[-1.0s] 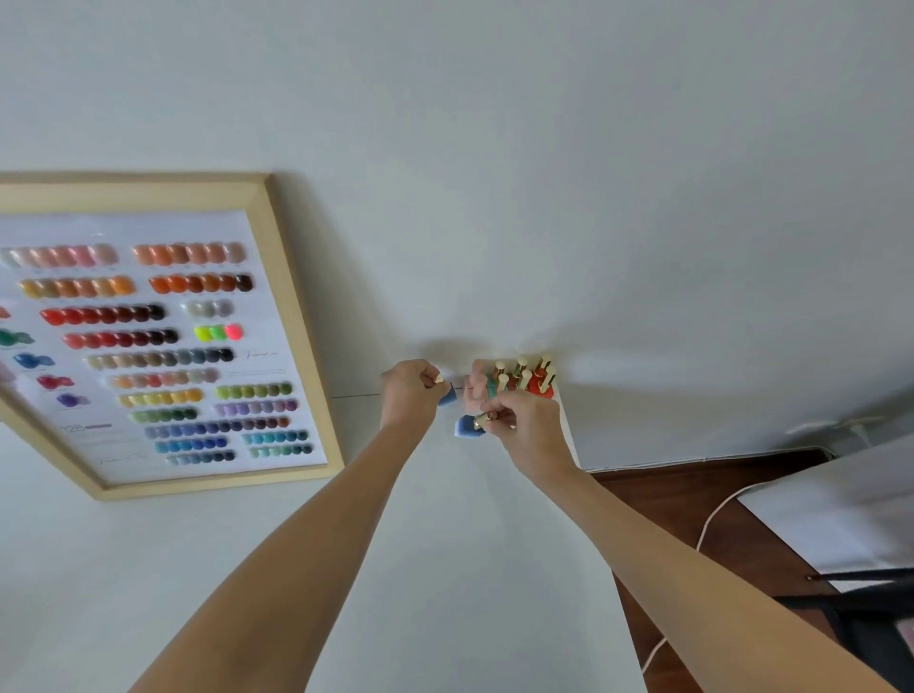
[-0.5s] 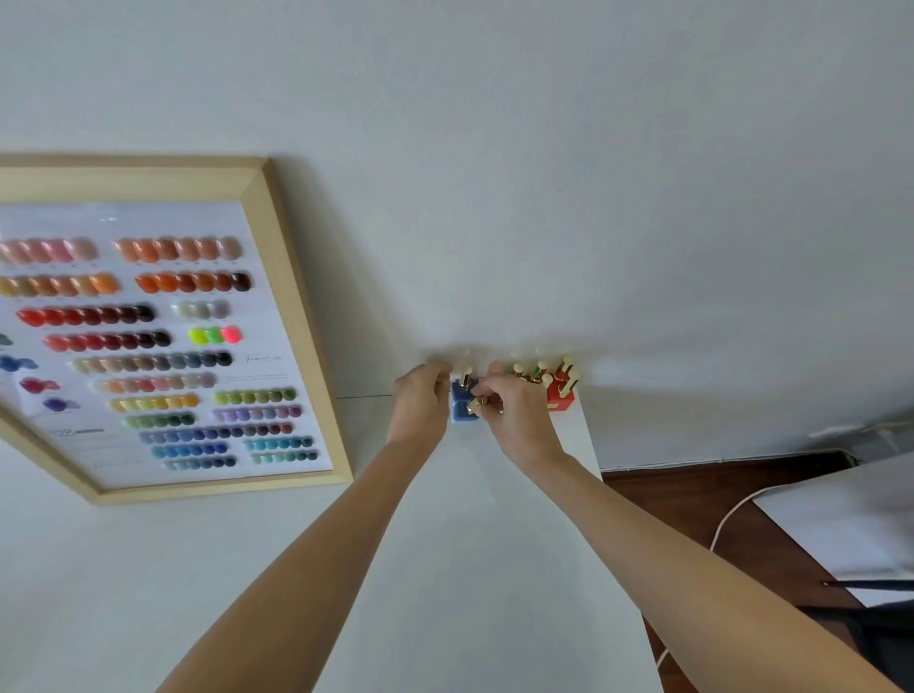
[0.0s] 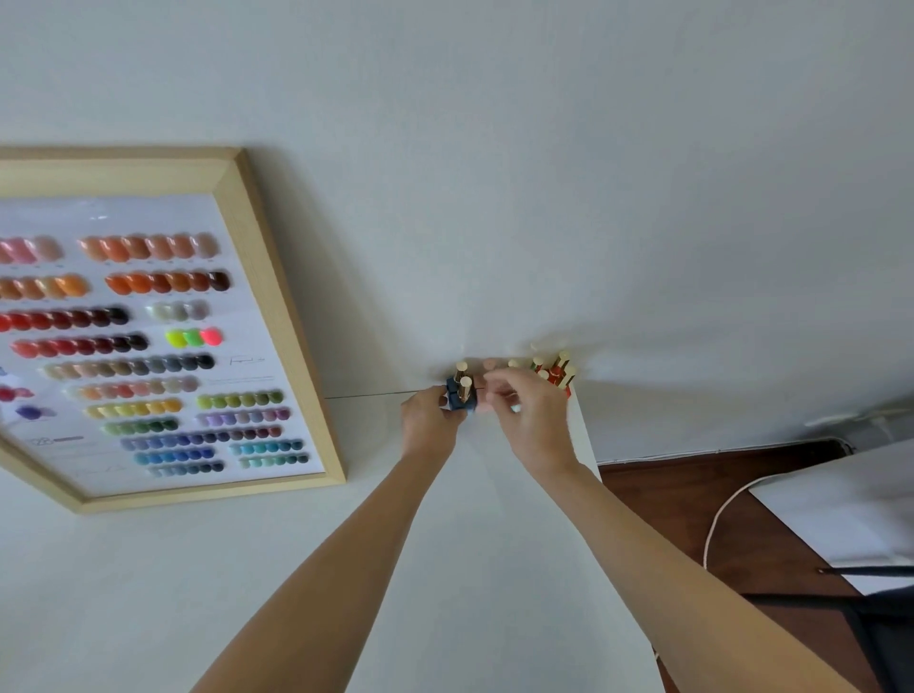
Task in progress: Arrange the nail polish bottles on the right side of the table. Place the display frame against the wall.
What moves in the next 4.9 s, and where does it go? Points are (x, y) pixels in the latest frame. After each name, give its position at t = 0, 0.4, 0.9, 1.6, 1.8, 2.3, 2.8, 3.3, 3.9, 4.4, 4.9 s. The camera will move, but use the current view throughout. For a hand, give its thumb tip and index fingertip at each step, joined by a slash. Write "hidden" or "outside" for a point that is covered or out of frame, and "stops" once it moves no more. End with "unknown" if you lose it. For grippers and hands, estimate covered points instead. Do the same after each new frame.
left hand: (459, 412)/(459, 402) (458, 413)/(464, 404) (461, 417)/(448, 400) (372, 544)/(340, 484) (160, 670)/(133, 580) unknown
right hand: (499, 392)/(488, 380) (558, 410)/(576, 385) (563, 410)/(567, 393) (492, 499)/(485, 481) (359, 576)/(355, 560) outside outside outside outside outside outside

